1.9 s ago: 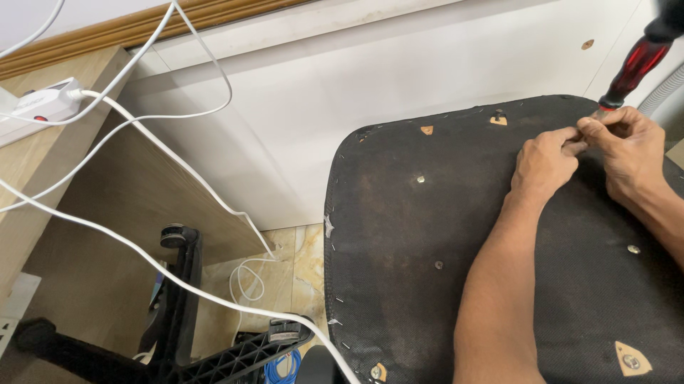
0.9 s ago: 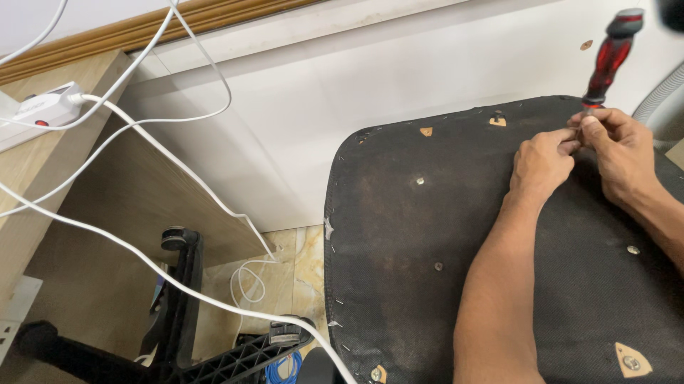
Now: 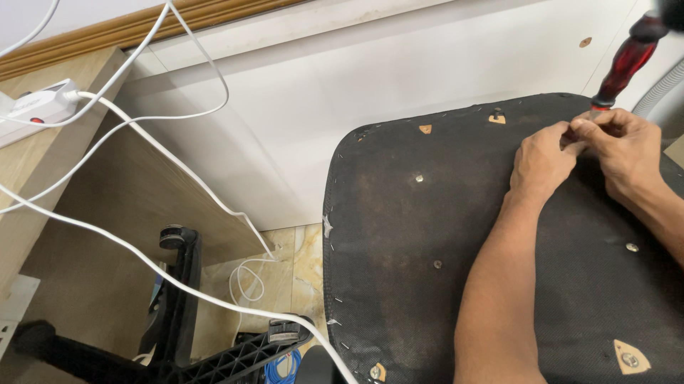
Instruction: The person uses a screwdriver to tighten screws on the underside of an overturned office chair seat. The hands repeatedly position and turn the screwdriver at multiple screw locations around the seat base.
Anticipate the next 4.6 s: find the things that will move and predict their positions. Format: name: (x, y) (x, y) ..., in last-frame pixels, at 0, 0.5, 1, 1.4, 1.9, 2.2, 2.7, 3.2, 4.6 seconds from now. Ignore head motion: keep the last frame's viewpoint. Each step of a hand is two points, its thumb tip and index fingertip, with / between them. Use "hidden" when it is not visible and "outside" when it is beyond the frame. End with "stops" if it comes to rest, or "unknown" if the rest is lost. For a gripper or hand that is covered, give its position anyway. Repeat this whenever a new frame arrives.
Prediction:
red and black screwdriver: (611, 90) (607, 90) (606, 87) (602, 86) (609, 82) (608, 80) (608, 82) (602, 82) (587, 85)
right hand: (581, 122)/(587, 129) (581, 124)/(586, 129) (586, 122)/(586, 128) (583, 120)/(577, 122) (603, 95)/(592, 91) (589, 100)/(596, 97) (600, 104)/(584, 97) (597, 99)/(584, 90) (582, 97)/(568, 102)

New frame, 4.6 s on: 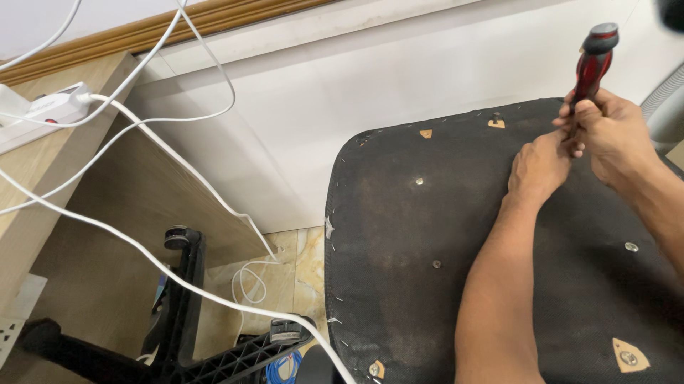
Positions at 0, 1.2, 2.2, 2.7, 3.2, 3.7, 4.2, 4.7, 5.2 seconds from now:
red and black screwdriver: (586, 87) (473, 90) (537, 83) (524, 87) (477, 92) (489, 89) (496, 106) (480, 104) (462, 104)
black office chair seat: (508, 245) (508, 251) (521, 254) (523, 260) (532, 270) stops
small dark screw: (496, 117) (496, 117) hidden hidden (544, 125) (514, 117) (522, 129) (488, 133) (490, 135)
left hand: (573, 143)/(576, 147) (473, 129)/(480, 128) (537, 131)/(544, 129) (528, 128)/(538, 130) (490, 128)/(499, 128) (495, 125)/(506, 126) (503, 137)/(513, 138) (485, 143)/(495, 141) (473, 140)/(482, 137)
right hand: (580, 99)/(566, 104) (574, 124)/(583, 123) (507, 104)/(508, 114) (527, 108)/(526, 117) (550, 111)/(549, 118) (520, 118)/(520, 109) (529, 127)/(536, 119) (497, 128)/(503, 126) (487, 137)/(496, 132)

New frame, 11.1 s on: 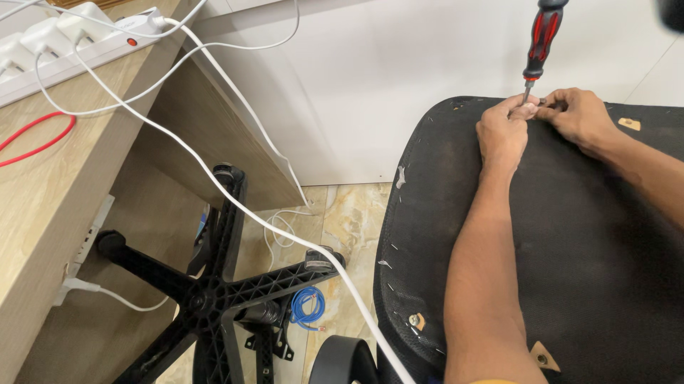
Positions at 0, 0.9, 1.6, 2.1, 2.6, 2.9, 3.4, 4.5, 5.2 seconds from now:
red and black screwdriver: (535, 63) (537, 64) (536, 63) (535, 64) (536, 64) (537, 64) (535, 65) (542, 59) (601, 40)
right hand: (534, 112)/(544, 115) (529, 114)/(544, 115) (532, 113)/(540, 107) (532, 112)/(546, 114) (531, 113)/(541, 112) (533, 113)/(546, 118) (530, 113)/(546, 116) (554, 87)/(544, 83) (586, 58)/(576, 60)

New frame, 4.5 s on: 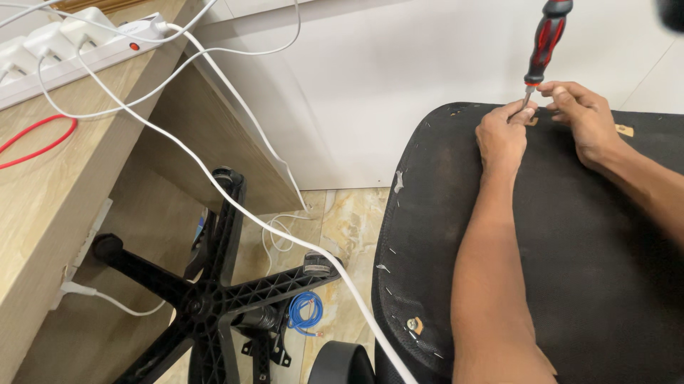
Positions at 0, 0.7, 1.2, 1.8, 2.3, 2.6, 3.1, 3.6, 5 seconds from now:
red and black screwdriver: (537, 68) (594, 49) (585, 49) (578, 48) (580, 48) (584, 49) (582, 49) (574, 48) (568, 41)
left hand: (528, 108)/(530, 99) (530, 115)/(530, 113) (527, 120)/(529, 120) (530, 118)/(530, 118) (533, 118)/(533, 117) (533, 118)/(533, 118) (533, 120)/(534, 120) (534, 116)/(533, 114) (541, 108)/(545, 101)
right hand: (549, 95)/(539, 91) (579, 68)/(570, 69) (574, 66)/(564, 68) (566, 66)/(559, 66) (566, 69)/(560, 67) (571, 68)/(565, 68) (568, 68)/(563, 67) (556, 75)/(557, 73) (542, 80)/(551, 84)

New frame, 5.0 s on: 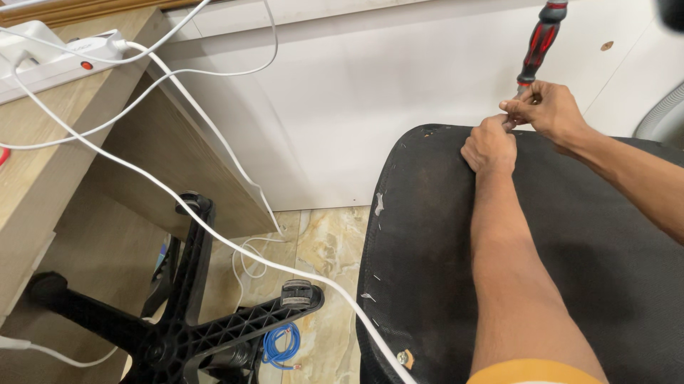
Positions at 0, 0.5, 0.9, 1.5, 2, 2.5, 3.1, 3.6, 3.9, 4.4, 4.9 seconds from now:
red and black screwdriver: (529, 68) (527, 73) (526, 72) (528, 70) (528, 69) (530, 68) (528, 69) (533, 70) (535, 68) (532, 70) (539, 80)
left hand: (507, 130)/(511, 123) (509, 124)/(510, 124) (517, 126)/(511, 123) (509, 127)/(513, 128) (509, 127)/(510, 125) (509, 124)/(509, 122) (509, 126)/(510, 125) (506, 129)/(509, 127) (513, 129)/(511, 127) (516, 131)/(512, 131) (520, 139)/(517, 137)
right hand: (507, 104)/(515, 107) (506, 103)/(515, 106) (517, 99)/(515, 102) (525, 81)/(518, 77) (518, 86)/(519, 73) (519, 85)/(525, 77) (516, 86)/(526, 78) (514, 87)/(524, 75) (519, 88)/(530, 80) (519, 86)/(531, 78) (530, 91)/(535, 82)

